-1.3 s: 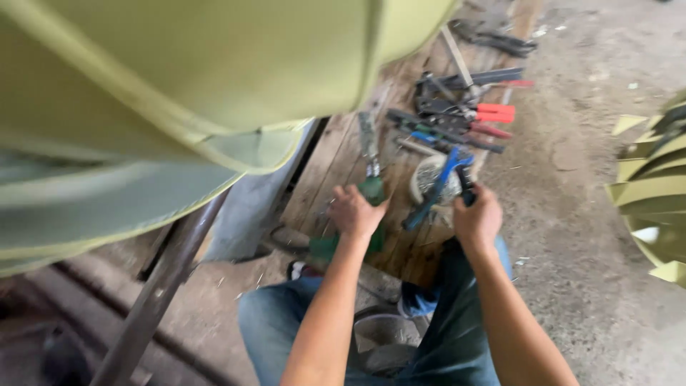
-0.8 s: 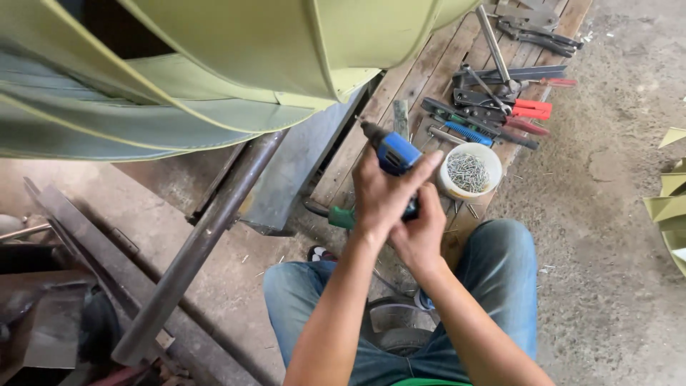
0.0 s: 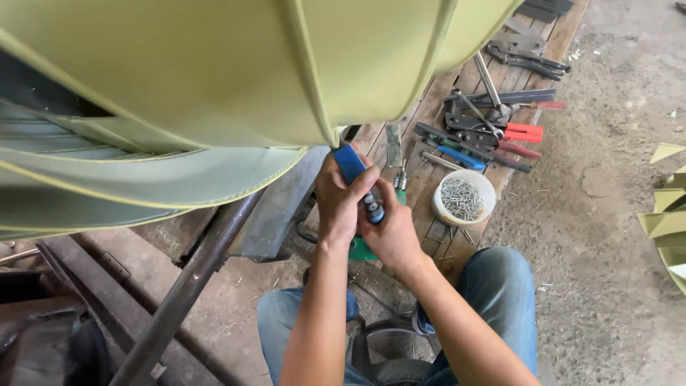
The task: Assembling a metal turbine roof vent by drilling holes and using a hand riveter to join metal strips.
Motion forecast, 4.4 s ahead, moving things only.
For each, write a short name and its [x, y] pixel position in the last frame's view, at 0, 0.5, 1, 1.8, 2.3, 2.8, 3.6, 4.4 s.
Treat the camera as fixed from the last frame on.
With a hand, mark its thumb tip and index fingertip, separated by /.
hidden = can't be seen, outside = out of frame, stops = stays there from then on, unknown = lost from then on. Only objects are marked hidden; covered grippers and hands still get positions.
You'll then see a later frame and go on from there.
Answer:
blue hand riveter: [354, 172] [352, 177] [348, 172] [347, 176] [395, 220] [351, 254] [374, 251] [381, 255]
small silver rivet: hidden hidden hidden hidden hidden hidden [450, 183] [411, 238]
left hand: [375, 175]/[361, 155] [367, 173]/[323, 140] [365, 168]/[321, 138] [361, 173]/[320, 145] [376, 256]/[376, 221] [362, 275]/[344, 268] [379, 277]/[363, 264] [381, 276]/[365, 261]
right hand: [361, 212]/[374, 177] [360, 219]/[364, 172] [366, 220]/[373, 171] [347, 213]/[355, 184] [357, 261]/[358, 242] [442, 223]/[440, 214] [457, 186]/[456, 181] [420, 244]/[412, 234]

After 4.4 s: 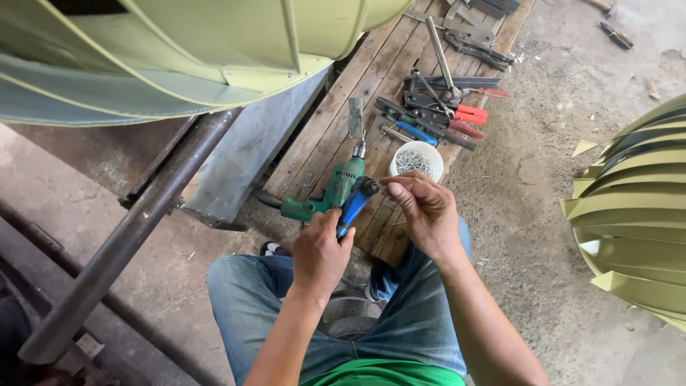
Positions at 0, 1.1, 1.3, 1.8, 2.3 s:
small silver rivet: [384, 183] [377, 182] [376, 181] [364, 186] [361, 188]
left hand: [353, 228]/[339, 213] [350, 228]/[335, 229] stops
right hand: [392, 188]/[385, 181] [364, 220]/[359, 223] [385, 189]/[382, 188] [375, 184]/[370, 183] [365, 187]/[367, 184]

